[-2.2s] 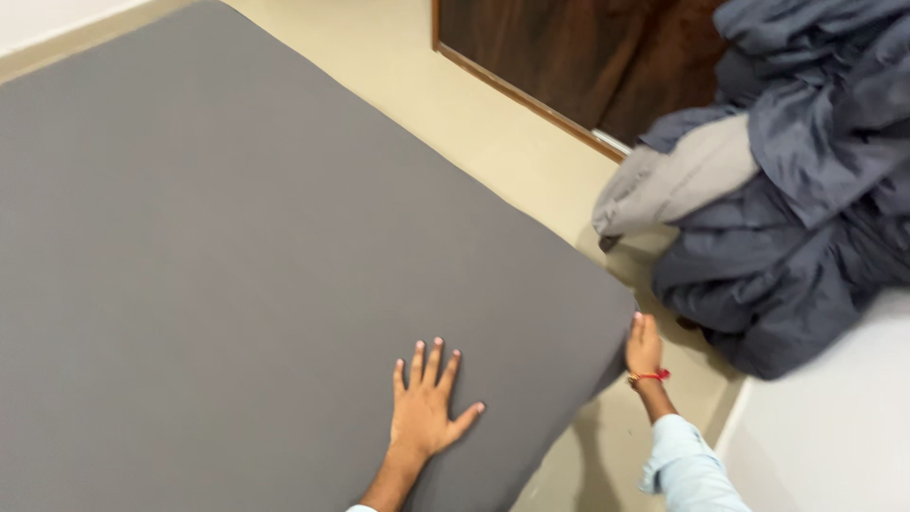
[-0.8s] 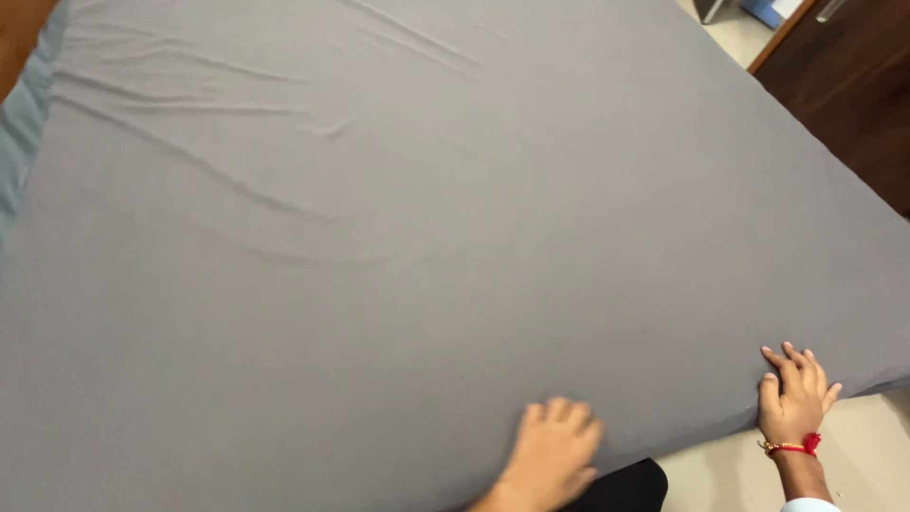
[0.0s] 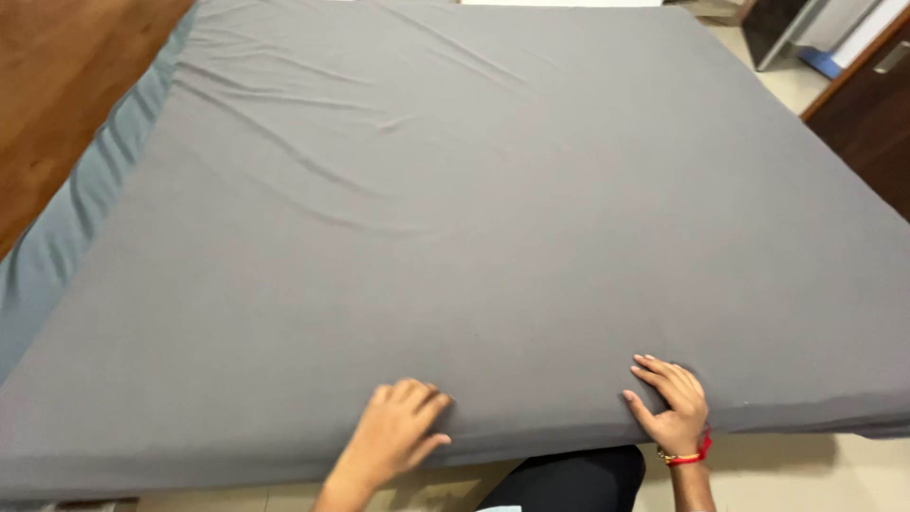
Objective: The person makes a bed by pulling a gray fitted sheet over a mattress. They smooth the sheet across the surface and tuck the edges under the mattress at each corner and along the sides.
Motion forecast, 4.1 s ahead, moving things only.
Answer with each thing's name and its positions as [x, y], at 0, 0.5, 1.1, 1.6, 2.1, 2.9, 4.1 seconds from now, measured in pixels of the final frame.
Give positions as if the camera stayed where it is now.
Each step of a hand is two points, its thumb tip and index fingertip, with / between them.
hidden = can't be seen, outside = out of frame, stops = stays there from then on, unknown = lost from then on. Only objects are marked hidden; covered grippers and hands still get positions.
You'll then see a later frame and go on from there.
gray fitted sheet: [462, 213] [455, 204] [444, 207] [435, 210] [450, 210] [458, 212] [537, 223]
left hand: [445, 439]/[443, 401] [361, 403]/[357, 399] [285, 418]/[283, 392] [269, 419]/[267, 416] [86, 361]/[35, 385] [29, 387]/[20, 410] [546, 334]/[555, 320]
right hand: [626, 386]/[636, 368] [531, 422]/[543, 387] [482, 408]/[490, 396] [461, 426]/[468, 398] [379, 431]/[372, 372] [367, 435]/[354, 396] [664, 501]/[684, 482]

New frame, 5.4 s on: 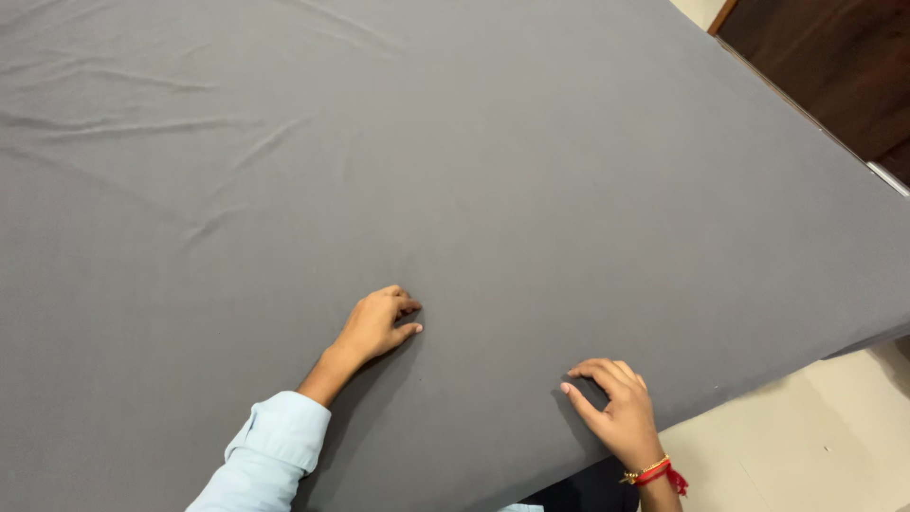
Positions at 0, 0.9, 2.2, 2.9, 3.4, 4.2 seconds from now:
gray fitted sheet: [398, 213] [377, 224] [368, 219] [409, 246] [511, 202] [655, 152]
left hand: [419, 326]/[418, 307] [403, 310]/[402, 301] [156, 505]/[155, 508] [303, 497]/[274, 465] [592, 373]/[571, 311] [834, 324]/[829, 261]
right hand: [567, 386]/[574, 375] [530, 350]/[534, 338] [526, 339]/[537, 324] [538, 403]/[537, 341] [785, 343]/[807, 307] [876, 373]/[901, 347]

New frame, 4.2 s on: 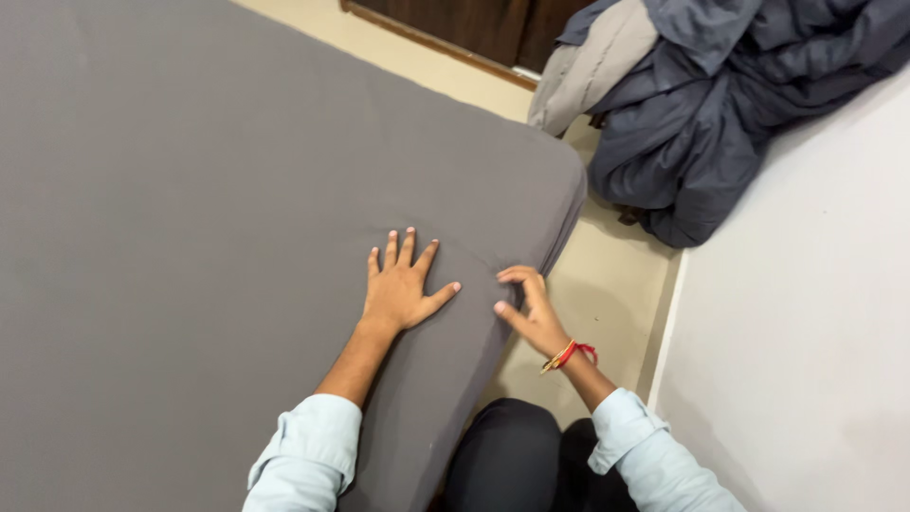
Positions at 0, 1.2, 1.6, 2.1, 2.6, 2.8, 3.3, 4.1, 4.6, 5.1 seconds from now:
gray fitted sheet: [235, 242] [320, 200] [328, 196] [362, 174] [369, 167] [362, 173] [346, 175] [320, 170] [312, 169] [301, 181]
left hand: [457, 288]/[432, 241] [452, 267]/[439, 221] [489, 255]/[472, 204] [567, 205]/[576, 177] [566, 183]/[578, 158] [563, 189]/[576, 161] [567, 210]/[577, 182] [531, 273]/[528, 262] [528, 241]/[541, 201] [524, 238]/[519, 205]
right hand: [495, 305]/[498, 276] [518, 277]/[519, 267] [532, 259]/[529, 244] [580, 230]/[550, 221] [558, 195]/[533, 192] [559, 190]/[538, 191] [609, 203]/[573, 203] [545, 262]/[502, 262] [529, 237]/[489, 232] [542, 271]/[502, 275]

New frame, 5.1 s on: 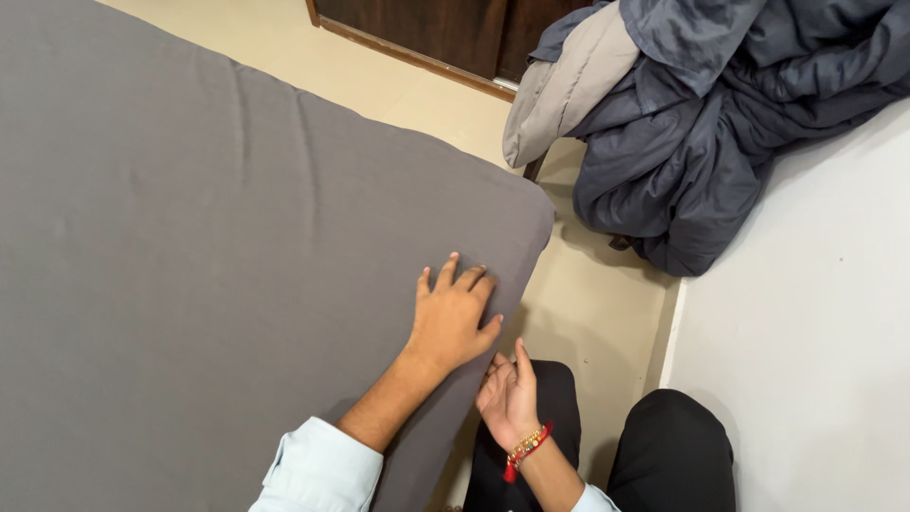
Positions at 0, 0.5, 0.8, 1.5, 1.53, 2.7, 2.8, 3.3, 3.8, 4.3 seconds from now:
gray fitted sheet: [220, 256] [240, 246] [220, 248] [185, 259] [183, 259] [163, 323] [158, 339] [134, 401] [120, 402] [97, 442]
left hand: [495, 321]/[489, 279] [498, 324]/[476, 270] [498, 323]/[475, 270] [501, 327]/[482, 277] [501, 327]/[482, 277] [488, 331]/[471, 286] [489, 325]/[468, 283] outside/[381, 491] outside/[387, 488] [409, 498]/[381, 482]
right hand: [519, 346]/[474, 346] [521, 321]/[464, 329] [543, 302]/[552, 280] [490, 195]/[508, 210] [492, 193]/[509, 210] [560, 208]/[549, 217] [564, 227]/[558, 228] [434, 473]/[427, 428] [400, 450]/[396, 420] [421, 471]/[405, 439]

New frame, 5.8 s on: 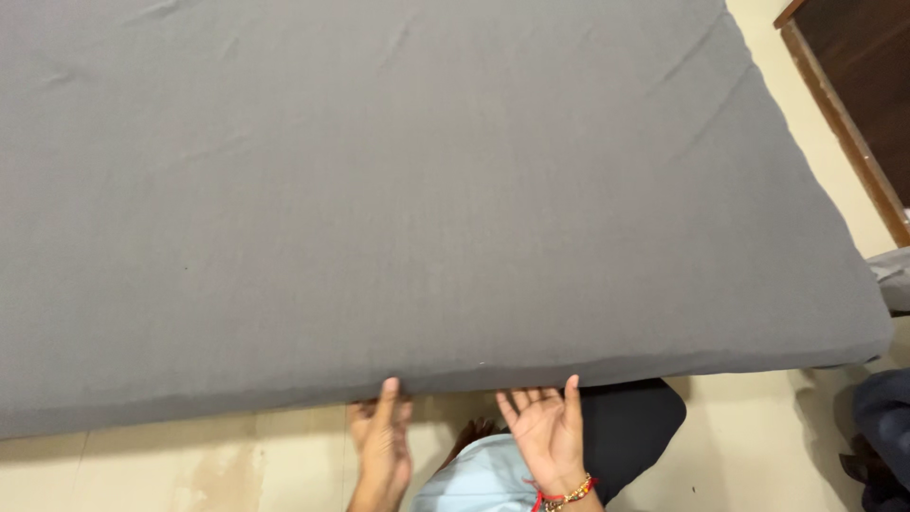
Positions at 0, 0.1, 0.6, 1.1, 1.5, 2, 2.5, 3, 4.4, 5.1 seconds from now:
gray fitted sheet: [419, 192] [411, 193] [412, 194] [424, 190] [426, 187] [448, 174] [500, 145] [506, 113] [397, 126] [331, 119]
left hand: [389, 389]/[376, 384] [358, 396]/[348, 394] [317, 377]/[342, 342] [298, 380]/[299, 376] [289, 361]/[311, 329] [353, 335]/[327, 323] [548, 336]/[556, 267] [555, 323]/[562, 257] [506, 298]/[507, 243] [153, 332]/[119, 282]
right hand: [577, 376]/[531, 368] [574, 375]/[525, 362] [568, 375]/[508, 337] [598, 390]/[554, 368] [610, 385]/[557, 348] [594, 419]/[606, 402] [802, 388]/[853, 371] outside/[905, 425] [795, 369]/[828, 352] [481, 308]/[470, 225]

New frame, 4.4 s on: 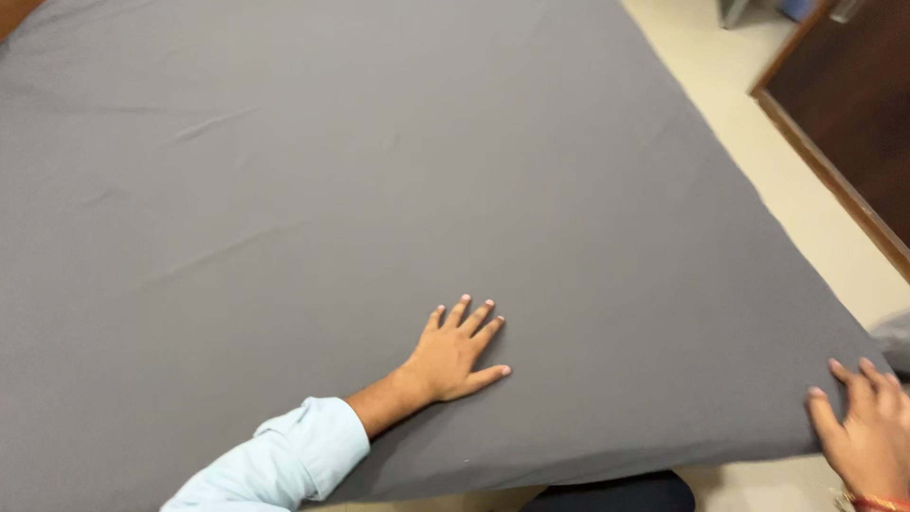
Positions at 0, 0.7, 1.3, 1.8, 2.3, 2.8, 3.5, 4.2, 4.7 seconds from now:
gray fitted sheet: [384, 235] [327, 241] [251, 211] [174, 214] [178, 235] [218, 226] [233, 254] [242, 250] [247, 240]
left hand: [502, 371]/[495, 319] [182, 460]/[153, 416] [230, 455]/[208, 411] [252, 448]/[224, 404] [216, 444]/[182, 407] [74, 416]/[39, 407] [214, 463]/[181, 488] [152, 471]/[163, 447] [143, 467]/[145, 471]
right hand: [812, 396]/[838, 372] [478, 385]/[456, 310] [294, 369]/[285, 314] [339, 354]/[317, 307] [318, 347]/[293, 306] [234, 338]/[200, 309] outside/[330, 502] [288, 476]/[281, 482] [304, 483]/[291, 499]

